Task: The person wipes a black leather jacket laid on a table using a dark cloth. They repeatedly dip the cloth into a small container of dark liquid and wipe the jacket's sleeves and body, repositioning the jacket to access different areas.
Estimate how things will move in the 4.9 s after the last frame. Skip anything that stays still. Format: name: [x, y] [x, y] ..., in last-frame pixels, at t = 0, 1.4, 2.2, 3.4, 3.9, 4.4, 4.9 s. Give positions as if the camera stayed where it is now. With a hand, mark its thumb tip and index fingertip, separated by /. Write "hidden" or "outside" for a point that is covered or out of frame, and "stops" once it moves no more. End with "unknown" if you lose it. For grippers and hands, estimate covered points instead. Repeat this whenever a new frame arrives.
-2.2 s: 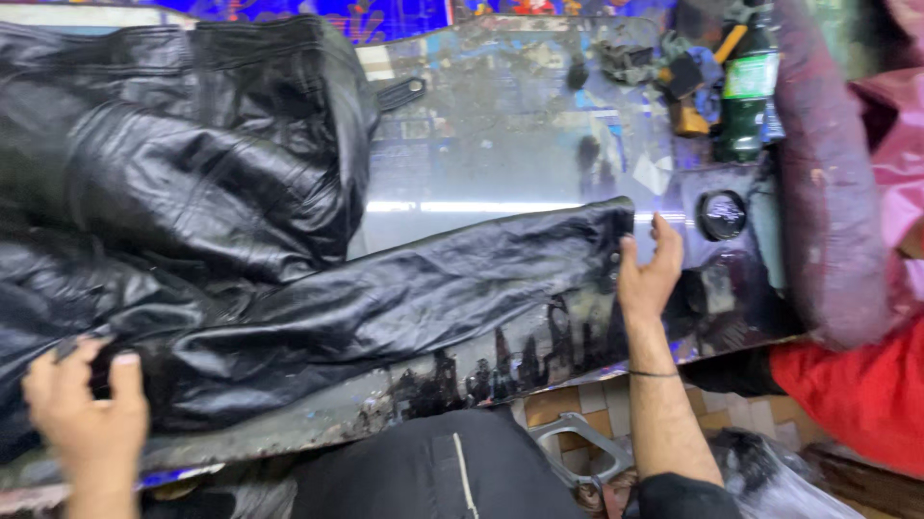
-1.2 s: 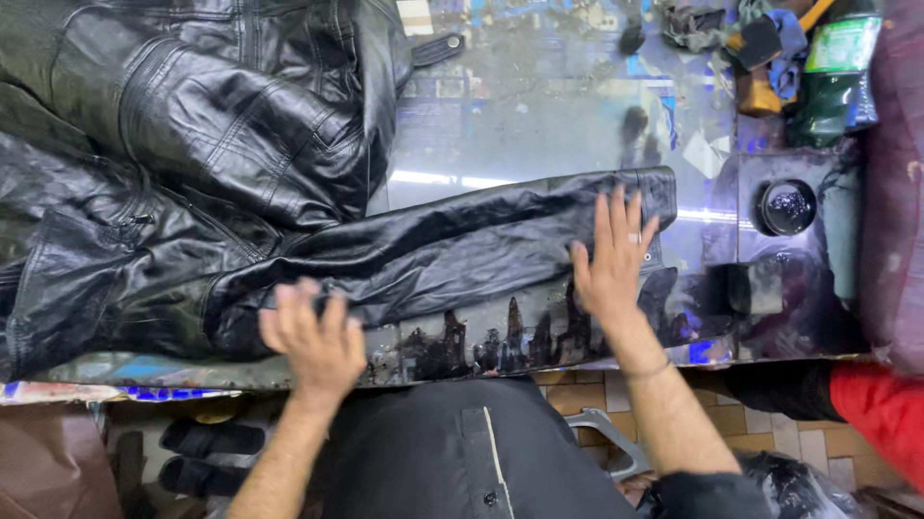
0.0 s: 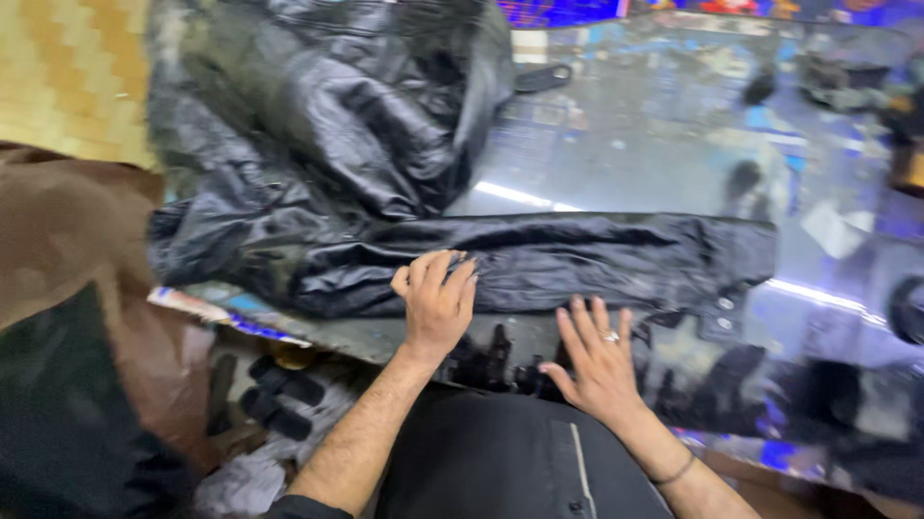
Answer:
black leather jacket: [361, 195] [391, 204] [387, 158] [345, 173] [355, 200] [367, 193] [341, 200]
left hand: [469, 277]/[469, 259] [431, 73]/[434, 9] [367, 97]/[360, 70] [270, 256]/[219, 250] [294, 308]/[262, 281] [337, 298]/[317, 266] [303, 246]/[288, 230]
right hand: [540, 365]/[562, 309] [525, 375]/[550, 321] [545, 371]/[569, 317] [763, 297]/[760, 281] [782, 296]/[777, 278] [806, 302]/[806, 288] [814, 256]/[805, 233]

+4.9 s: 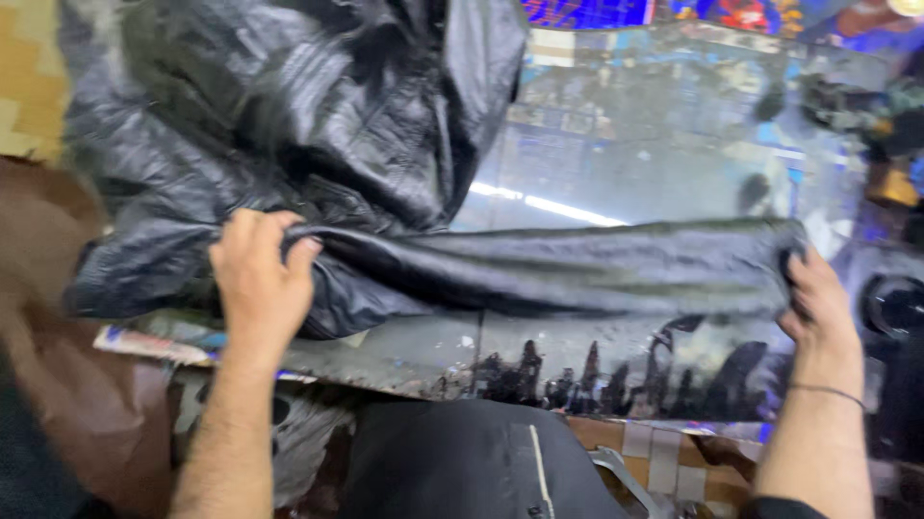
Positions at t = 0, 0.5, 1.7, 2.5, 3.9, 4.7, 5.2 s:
black leather jacket: [346, 195] [359, 194] [366, 208] [376, 227] [385, 229] [390, 227] [392, 226]
small dark cloth pad: hidden [856, 384] [856, 384] [856, 384] [748, 317] [796, 311] [767, 306]
left hand: [314, 247]/[298, 231] [310, 252]/[301, 232] [387, 260]/[377, 243] [655, 337]/[683, 294] [698, 312]/[707, 285] stops
right hand: [781, 256]/[772, 235] [765, 240]/[792, 216] [761, 221]/[785, 224] [748, 286]/[758, 266] [750, 323]/[736, 311] [779, 331]/[777, 308] [766, 319]/[772, 302]

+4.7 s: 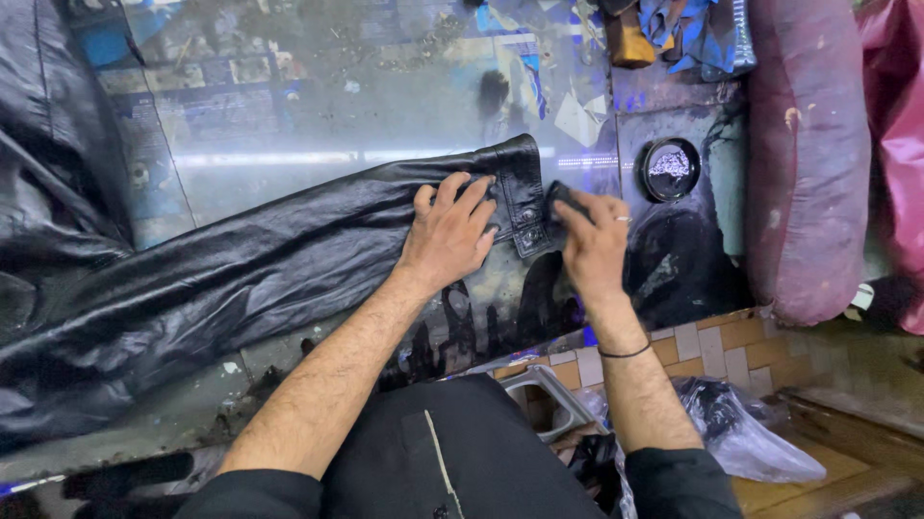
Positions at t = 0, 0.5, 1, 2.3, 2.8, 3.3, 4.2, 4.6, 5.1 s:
black leather jacket: [144, 267] [143, 265] [126, 253] [144, 251] stops
small dark cloth pad: [566, 203] [536, 210] [528, 174] [679, 255] [573, 241] [475, 230] [512, 207] [508, 165] [486, 190]
left hand: [492, 233]/[490, 204] [493, 229]/[492, 201] [490, 227]/[490, 199] [421, 309]/[424, 257] [437, 269]/[443, 243] [437, 261]/[438, 223] [427, 262]/[434, 208] [429, 266]/[432, 207] [405, 262]/[423, 218]
right hand: [569, 225]/[555, 205] [551, 219]/[544, 202] [529, 187]/[532, 168] [663, 258]/[674, 241] [575, 261]/[582, 234] [501, 239]/[482, 223] [511, 225]/[499, 207] [512, 199]/[493, 182] [486, 216]/[470, 201]

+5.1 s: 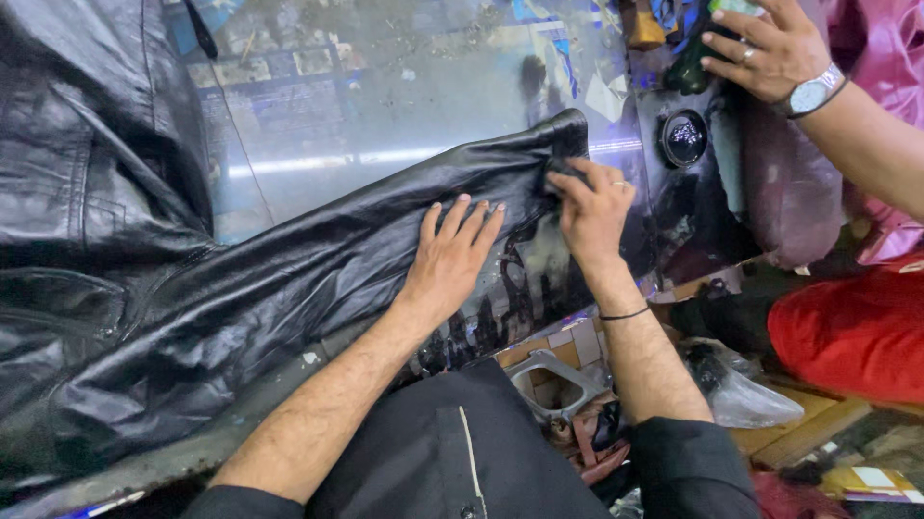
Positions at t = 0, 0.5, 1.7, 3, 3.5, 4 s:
small dark cloth pad: [562, 174] [494, 211] [717, 151] [688, 233] [597, 238] [470, 261]
left hand: [474, 249]/[496, 205] [448, 258]/[441, 204] [431, 269]/[435, 226] [431, 290]/[429, 246] [434, 282]/[419, 238] [427, 281]/[405, 221]
right hand: [550, 200]/[537, 186] [513, 219]/[492, 208] [705, 166]/[714, 144] [681, 243]/[688, 224] [599, 253]/[608, 229] [498, 255]/[485, 239]

